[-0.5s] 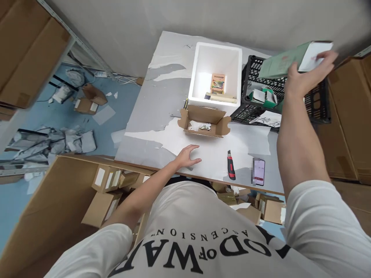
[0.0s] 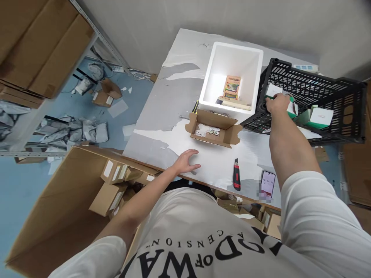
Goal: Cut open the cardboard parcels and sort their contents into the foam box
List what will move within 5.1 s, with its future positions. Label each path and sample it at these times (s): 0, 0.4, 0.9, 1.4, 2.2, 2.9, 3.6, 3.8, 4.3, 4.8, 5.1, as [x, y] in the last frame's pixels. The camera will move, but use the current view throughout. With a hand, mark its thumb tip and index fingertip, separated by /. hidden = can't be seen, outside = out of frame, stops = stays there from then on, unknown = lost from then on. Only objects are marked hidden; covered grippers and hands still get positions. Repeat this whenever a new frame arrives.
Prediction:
opened cardboard box with flaps: [213, 130] [213, 130] [211, 132] [206, 161] [209, 158] [209, 158] [204, 162] [205, 160] [206, 160] [204, 160] [203, 160]
red and black utility knife: [237, 175] [237, 175] [237, 175] [237, 175] [237, 175] [237, 175] [237, 175] [237, 175] [237, 172] [227, 156] [202, 160]
left hand: [200, 167]/[199, 154] [191, 145]/[189, 138] [195, 145]/[193, 138] [188, 168]/[187, 162] [190, 172]/[189, 158] [187, 164]/[188, 154] [192, 165]/[186, 152] [195, 168]/[196, 160] [200, 179]/[207, 171] stops
right hand: [267, 96]/[275, 98] [269, 124]/[278, 114] [224, 152]/[226, 143] [217, 180]/[219, 170] [217, 183]/[224, 171] [228, 177]/[232, 166] [224, 173]/[225, 167] [223, 171]/[225, 166] [234, 176]/[238, 173] [224, 168]/[221, 154] [208, 167]/[198, 158]

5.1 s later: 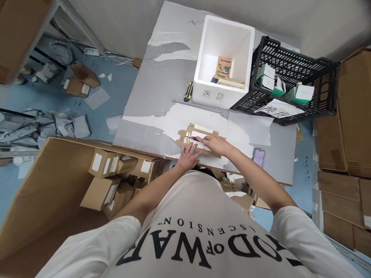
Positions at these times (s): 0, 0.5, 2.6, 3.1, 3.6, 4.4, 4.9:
opened cardboard box with flaps: [200, 141] [199, 140] [240, 156] [310, 216] [287, 230] [290, 196] [290, 196]
red and black utility knife: [200, 140] [201, 140] [236, 154] stops
crumpled white packing scraps: [196, 144] [196, 144] [196, 144] [196, 144] [196, 144] [201, 151] [202, 159]
left hand: [198, 161]/[204, 150] [196, 160]/[204, 150] [193, 147]/[193, 142] [227, 180]/[227, 171] [251, 210]/[247, 199] [208, 146]/[202, 139] unknown
right hand: [206, 145]/[196, 138] [207, 146]/[197, 139] [228, 164]/[225, 155] unknown

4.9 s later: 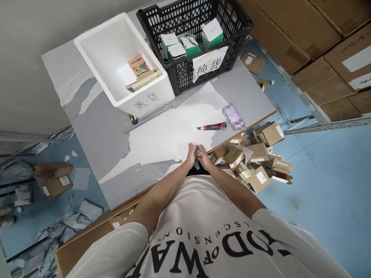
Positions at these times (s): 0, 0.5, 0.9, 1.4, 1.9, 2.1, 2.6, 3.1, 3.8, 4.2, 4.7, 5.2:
crumpled white packing scraps: [197, 151] [247, 152] [248, 156] hidden hidden hidden hidden hidden hidden hidden hidden hidden
taped cardboard parcel with white labels: [125, 222] [125, 222] [125, 222] [125, 222] [125, 222] [125, 222] [125, 222] [125, 222] [124, 223] [117, 227] [96, 276] outside
right hand: [198, 150]/[195, 144] [243, 166]/[249, 157] [243, 163]/[257, 157] [191, 144]/[192, 129] [153, 159]/[147, 147] [142, 176]/[134, 162] [109, 254]/[98, 238] [95, 256]/[89, 247] [109, 222]/[111, 214] [102, 225]/[104, 220] [76, 274]/[78, 264] outside/[102, 277]

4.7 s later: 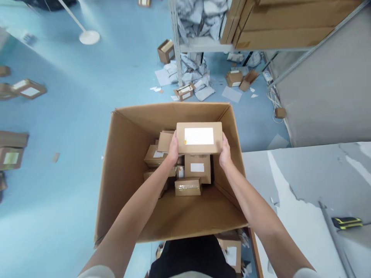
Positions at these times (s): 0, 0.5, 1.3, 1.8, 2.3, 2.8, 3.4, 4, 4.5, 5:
taped cardboard parcel with white labels: [199, 137] [208, 215] outside outside outside outside outside outside outside outside
right hand: [226, 141]/[222, 132] [263, 276]/[256, 219] outside outside outside outside outside outside outside outside

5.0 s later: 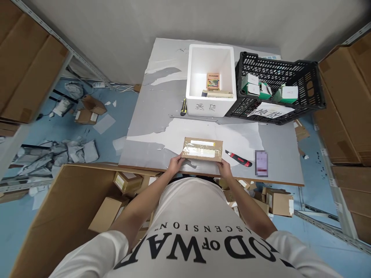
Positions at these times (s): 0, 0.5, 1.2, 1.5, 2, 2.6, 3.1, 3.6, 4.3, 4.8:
left hand: [185, 158]/[186, 157] [186, 144]/[185, 140] [185, 149]/[184, 144] [185, 158]/[185, 152] [184, 154]/[185, 151] [188, 147]/[185, 145] [181, 148]/[182, 145] [185, 151]/[186, 148] [185, 144]/[186, 146] [182, 153]/[183, 149]
right hand: [217, 162]/[214, 160] [222, 146]/[219, 147] [223, 149]/[219, 150] [217, 161]/[218, 153] [219, 157]/[219, 150] [219, 149]/[219, 150] [226, 153]/[222, 150] [218, 156]/[217, 156] [218, 147]/[218, 151] [220, 157]/[220, 153]

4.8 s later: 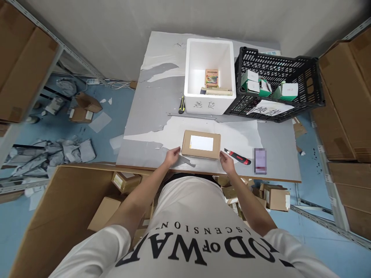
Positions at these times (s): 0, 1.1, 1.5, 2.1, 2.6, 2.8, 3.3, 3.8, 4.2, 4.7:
red and black utility knife: [238, 157] [238, 157] [238, 157] [236, 157] [241, 146] [223, 140] [193, 142] [200, 139] [226, 141] [233, 147]
left hand: [181, 152]/[181, 148] [184, 142]/[183, 144] [186, 146]/[183, 141] [185, 148]/[183, 142] [198, 163]/[200, 151] [198, 162]/[200, 150] [200, 163]/[201, 149] [198, 163]/[201, 149] [198, 162]/[201, 148] [198, 160]/[202, 149]
right hand: [220, 156]/[219, 152] [220, 143]/[219, 147] [219, 141]/[219, 146] [238, 160]/[238, 154] [240, 153]/[242, 146] [226, 145]/[223, 135] [202, 144]/[193, 138] [209, 143]/[198, 140] [237, 148]/[226, 142] [241, 155]/[233, 148]

